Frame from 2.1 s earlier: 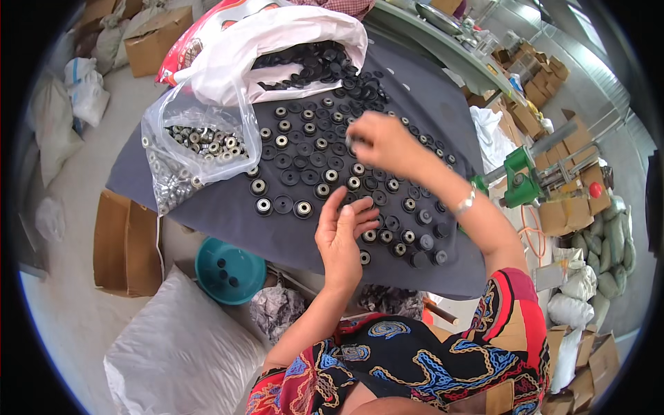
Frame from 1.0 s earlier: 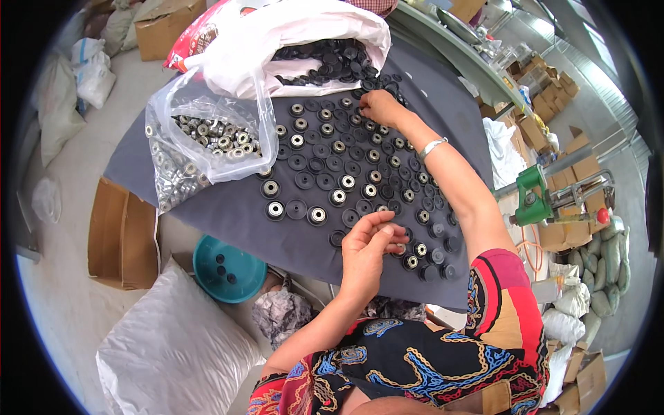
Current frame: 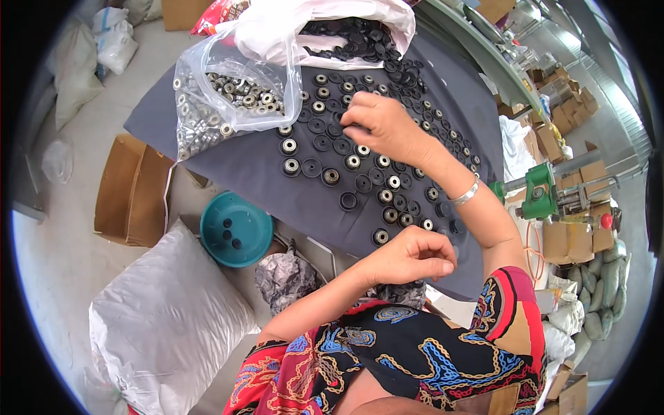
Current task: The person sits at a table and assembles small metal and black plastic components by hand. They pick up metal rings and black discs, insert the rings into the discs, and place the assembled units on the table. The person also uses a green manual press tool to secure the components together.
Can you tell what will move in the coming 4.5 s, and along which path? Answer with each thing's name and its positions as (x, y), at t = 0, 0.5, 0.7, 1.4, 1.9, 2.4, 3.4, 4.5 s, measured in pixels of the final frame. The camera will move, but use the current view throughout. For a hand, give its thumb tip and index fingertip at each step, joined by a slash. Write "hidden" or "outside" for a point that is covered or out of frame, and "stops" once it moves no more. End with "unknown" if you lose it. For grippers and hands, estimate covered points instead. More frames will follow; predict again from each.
black plastic disc base: (348, 122) (322, 197) stops
left hand: (451, 267)/(451, 268) (452, 312)/(452, 307) (451, 301)/(451, 295) (444, 285)/(447, 281) (419, 211)/(424, 216) (380, 184)/(389, 183) (273, 157)/(288, 141) (275, 152)/(286, 150)
right hand: (351, 131)/(351, 122) (337, 204)/(339, 199) (336, 200)/(340, 194) (248, 103)/(243, 98) (246, 93)/(244, 93) (243, 95)/(242, 96) (303, 181)/(292, 172) (331, 167)/(322, 152)

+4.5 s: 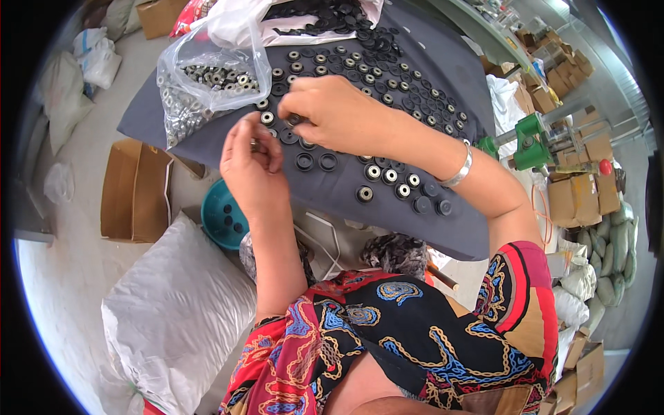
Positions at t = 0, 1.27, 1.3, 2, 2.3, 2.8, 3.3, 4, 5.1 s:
silver metal ring: (295, 119) (307, 160) stops
silver metal ring: (255, 146) (273, 134) (275, 134) (330, 144) (331, 164) (323, 161) (319, 160) hidden hidden
left hand: (247, 122)/(257, 118) (253, 124)/(274, 109) (255, 124)/(276, 109) (243, 128)/(260, 106) (259, 126)/(274, 108) (262, 129)/(276, 110) (266, 125)/(277, 109) (276, 137)/(299, 148) (289, 128)/(304, 138)
right hand: (300, 127)/(290, 115) (313, 145)/(313, 136) (312, 139)/(312, 130) (334, 152)/(329, 140) (338, 169)/(330, 157) (328, 168)/(328, 159) (323, 170)/(324, 159) (243, 86)/(241, 88) (239, 82)/(242, 76)

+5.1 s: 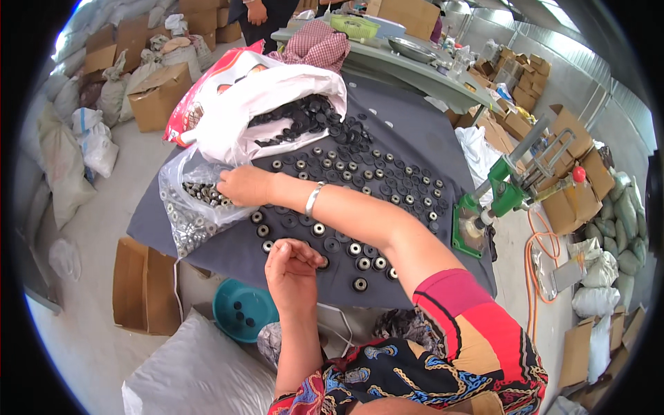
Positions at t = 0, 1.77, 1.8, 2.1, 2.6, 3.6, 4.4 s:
silver metal ring: (220, 190) (387, 204) (387, 204) (384, 205) (385, 211) hidden hidden
left hand: (281, 244)/(295, 250) (286, 241)/(297, 243) (286, 241)/(297, 243) (286, 242)/(298, 243) (282, 239)/(293, 241) (290, 301)/(289, 300) (278, 299)/(272, 297)
right hand: (231, 197)/(232, 191) (390, 208)/(387, 200) (390, 208)/(387, 200) (387, 208)/(384, 201) (393, 215)/(394, 213) (482, 262)/(487, 261) (472, 266)/(476, 270)

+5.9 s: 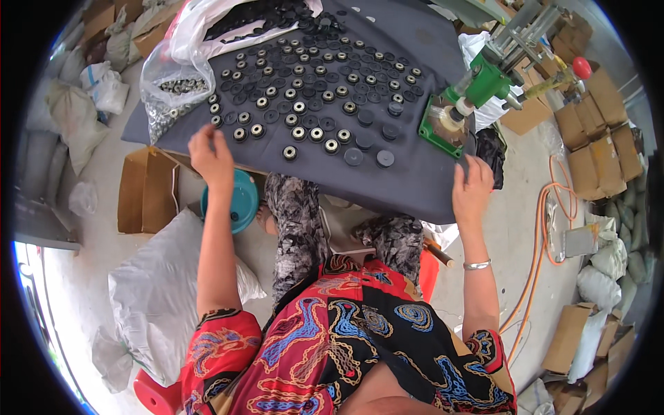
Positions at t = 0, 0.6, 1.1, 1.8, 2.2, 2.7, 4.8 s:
black plastic cap: hidden (319, 115) (328, 114) (337, 116) (299, 147) (291, 154) (294, 153)
right hand: (458, 164)/(468, 154) (333, 126)/(325, 118) (329, 124)/(330, 109) (346, 120)/(342, 113) (308, 151)/(295, 138) (298, 160)/(287, 146) (302, 161)/(293, 145)

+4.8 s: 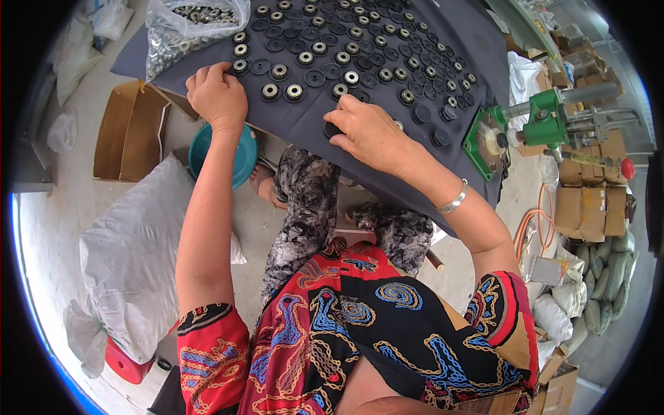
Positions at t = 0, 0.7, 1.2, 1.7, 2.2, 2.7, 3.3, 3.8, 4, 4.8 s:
black plastic cap: hidden hidden (369, 88) (375, 100) (398, 124) (394, 126) (397, 118) stops
black plastic cap: hidden hidden hidden hidden hidden hidden (368, 77) (370, 81) (374, 81) (371, 115)
right hand: (338, 141)/(331, 120) (355, 100)/(369, 93) (364, 95)/(376, 88) (383, 110)/(372, 90) (403, 133)/(397, 115) (397, 136)/(392, 118) (372, 89)/(372, 72) (365, 89)/(363, 82) (370, 91)/(369, 75) (372, 126)/(371, 105)

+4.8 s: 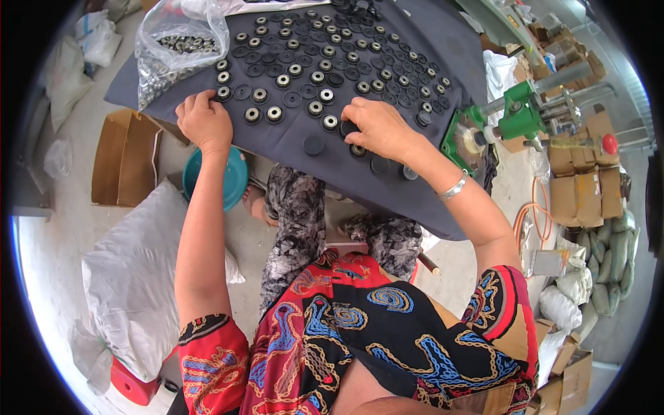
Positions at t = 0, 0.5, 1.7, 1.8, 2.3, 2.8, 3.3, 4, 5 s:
black plastic cap: (350, 129) (351, 126) (351, 114) stops
black plastic cap: hidden hidden hidden hidden (390, 97) (394, 98) (388, 95) (375, 103) (375, 104)
right hand: (351, 139)/(349, 120) (353, 136)/(352, 119) (375, 110)/(379, 101) (375, 104)/(379, 97) (388, 104)/(393, 98) (398, 99)/(393, 92) (387, 106)/(385, 90) (375, 113)/(375, 96) (394, 100)/(396, 89)

